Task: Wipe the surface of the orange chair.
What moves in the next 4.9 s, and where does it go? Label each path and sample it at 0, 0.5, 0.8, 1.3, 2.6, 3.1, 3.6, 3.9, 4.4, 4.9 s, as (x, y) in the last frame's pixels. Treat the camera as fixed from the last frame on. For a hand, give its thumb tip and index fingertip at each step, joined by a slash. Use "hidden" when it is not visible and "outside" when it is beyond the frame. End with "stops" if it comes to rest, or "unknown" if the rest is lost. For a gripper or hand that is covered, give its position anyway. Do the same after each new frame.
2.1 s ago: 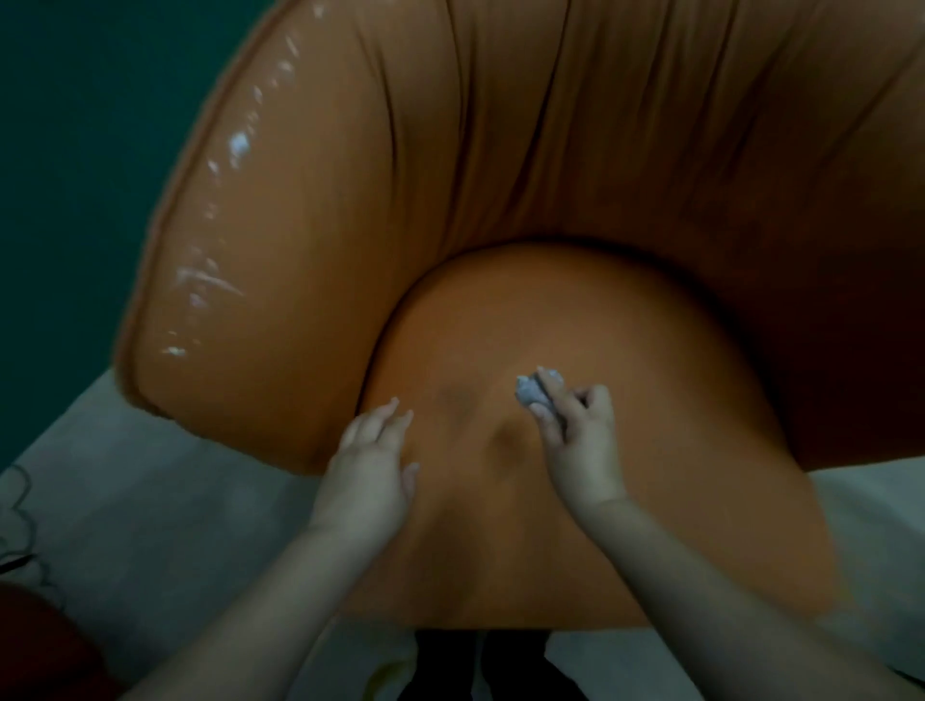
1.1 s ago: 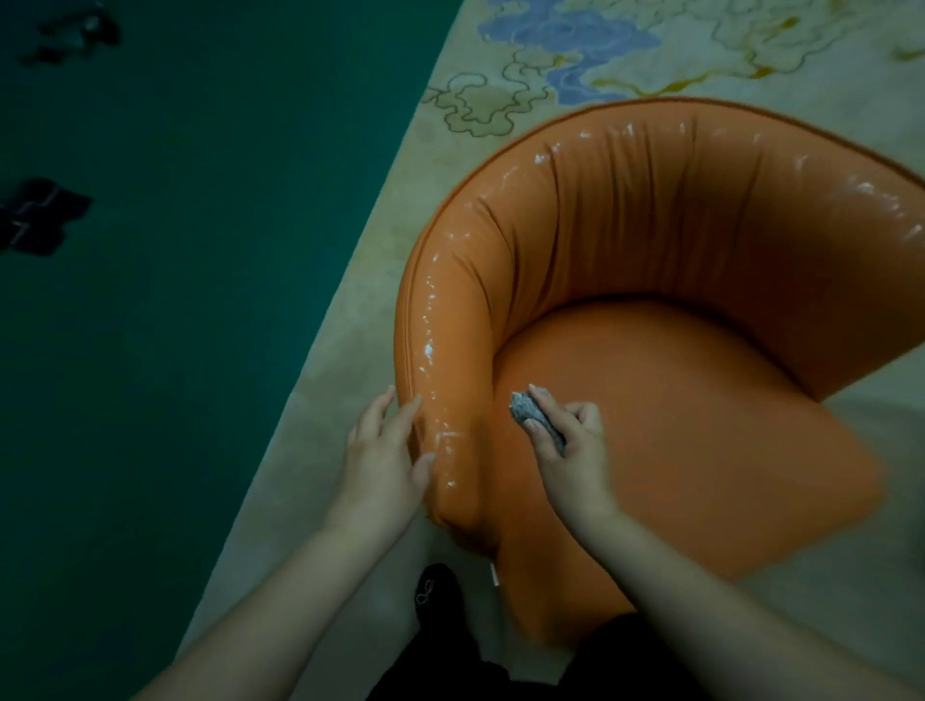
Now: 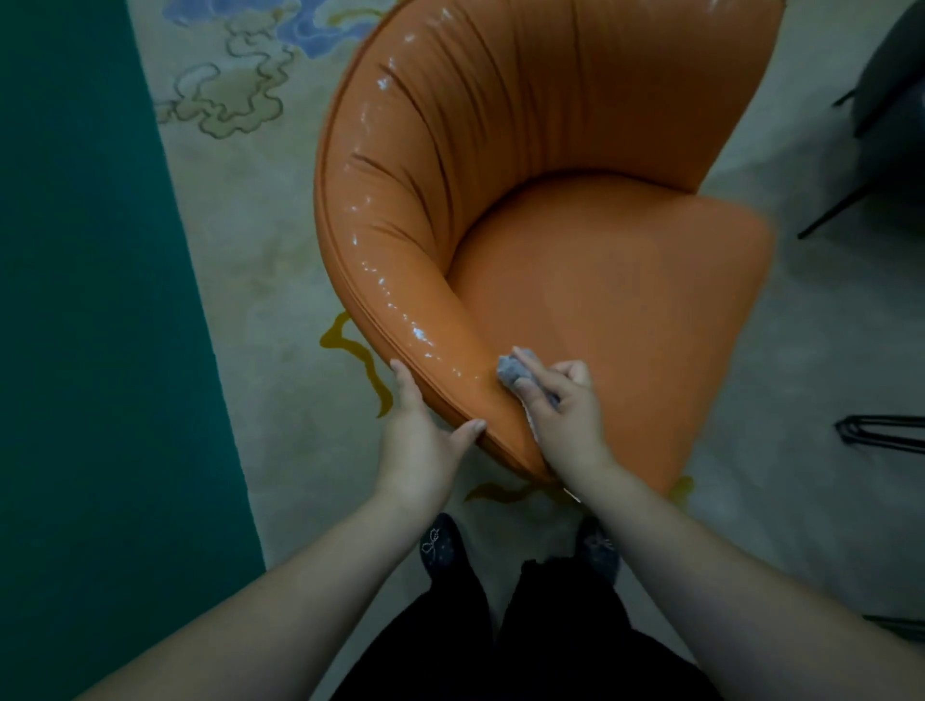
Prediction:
small grey cleaning cloth: (517, 376) (495, 385) (458, 364) (448, 320) (378, 275) (361, 229) (354, 161) (356, 180) (357, 138) (373, 107)
left hand: (484, 417)/(391, 352) (468, 423)/(383, 349) (457, 408)/(375, 324) (444, 396)/(359, 309) (387, 316)/(318, 237) (381, 307)/(318, 228) (362, 245)/(319, 174) (352, 239)/(315, 164) (361, 215)/(317, 149) (362, 188)/(322, 117)
right hand: (518, 377)/(514, 346) (491, 392)/(489, 355) (461, 375)/(457, 332) (452, 328)/(450, 285) (380, 291)/(361, 254) (363, 239)/(351, 205) (356, 176)/(348, 145) (356, 190)/(346, 158) (360, 147)/(351, 116) (373, 120)/(368, 88)

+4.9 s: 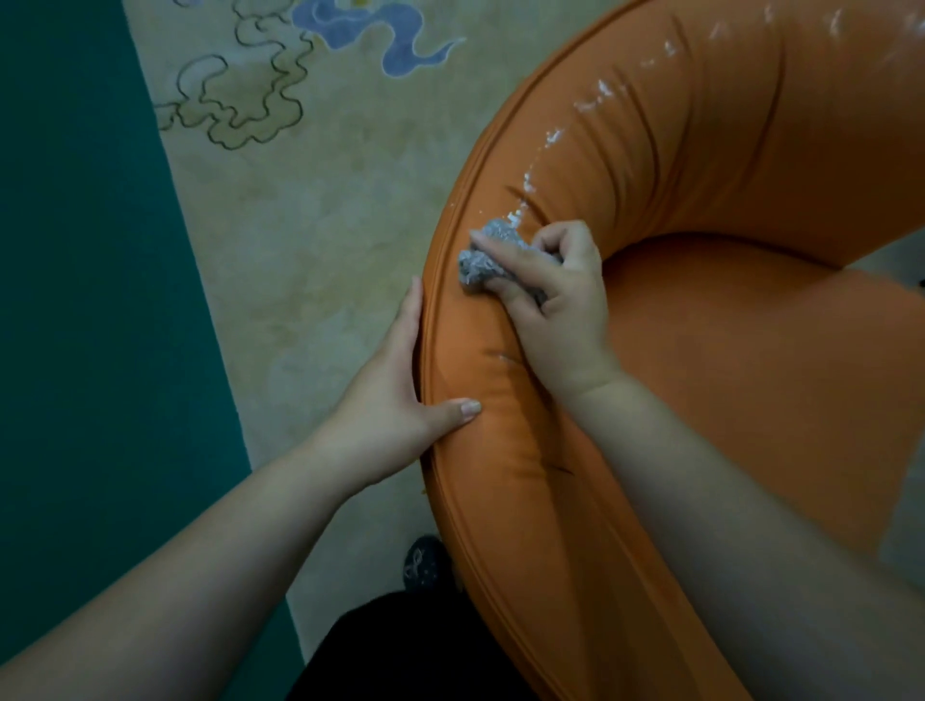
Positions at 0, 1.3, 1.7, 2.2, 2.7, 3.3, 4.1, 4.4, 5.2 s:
small grey cleaning cloth: (494, 256) (504, 364) (533, 363) (533, 364) (539, 229) (499, 255) (492, 194) (530, 115) (573, 89)
left hand: (487, 401)/(413, 269) (471, 367)/(427, 218) (474, 366)/(428, 218) (475, 367)/(430, 219) (501, 331)/(440, 192) (481, 322)/(453, 177) (487, 318)/(452, 180) (498, 307)/(441, 149) (523, 265)/(480, 102)
right hand: (492, 274)/(488, 229) (498, 377)/(479, 345) (530, 374)/(510, 345) (537, 380)/(522, 345) (538, 245)/(546, 199) (496, 266)/(492, 225) (489, 203)/(483, 167) (527, 131)/(531, 89) (568, 101)/(576, 60)

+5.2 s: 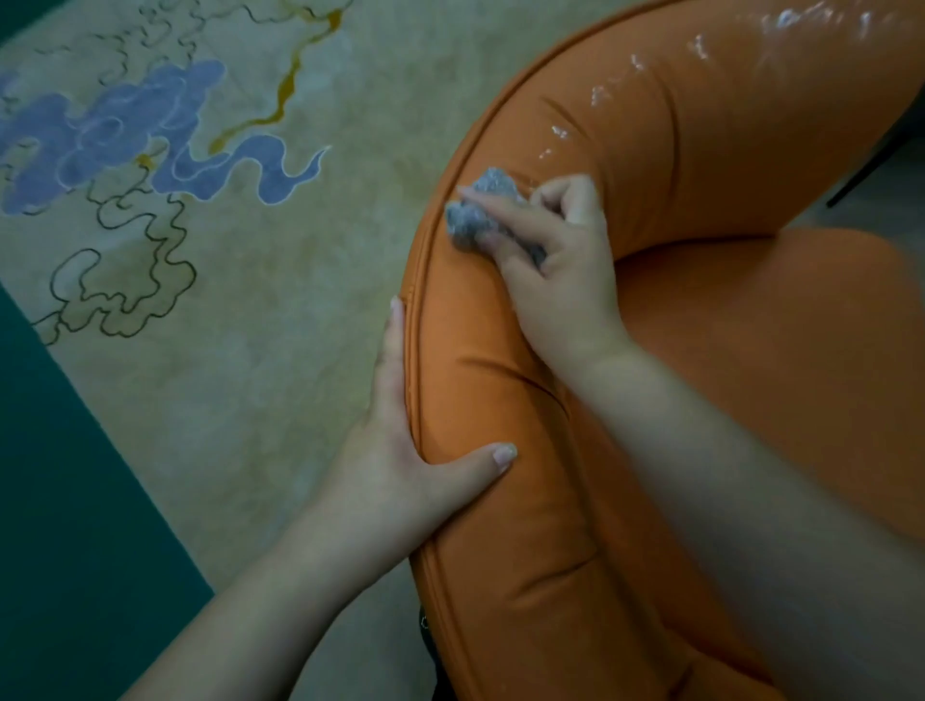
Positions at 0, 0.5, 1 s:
small grey cleaning cloth: (484, 211) (517, 166) (525, 197)
left hand: (528, 460)/(389, 281) (524, 382)/(415, 223) (524, 319)/(441, 178)
right hand: (485, 226)/(474, 181) (515, 188)/(510, 139) (523, 213)/(522, 158)

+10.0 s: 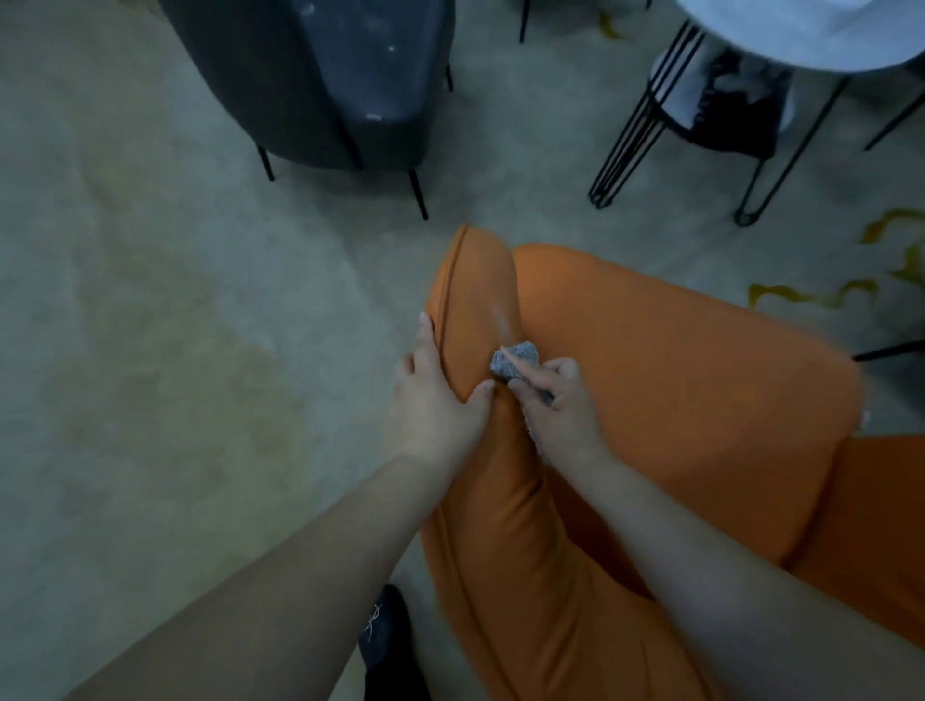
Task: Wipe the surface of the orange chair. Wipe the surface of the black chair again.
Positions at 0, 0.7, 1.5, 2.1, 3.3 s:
small grey cleaning cloth: (515, 361) (412, 254) (402, 75) outside outside
left hand: (487, 380)/(418, 313) (204, 360)/(187, 268) (195, 132)/(194, 66) outside outside
right hand: (511, 379)/(504, 350) (405, 267)/(401, 228) (390, 84)/(406, 40) outside outside

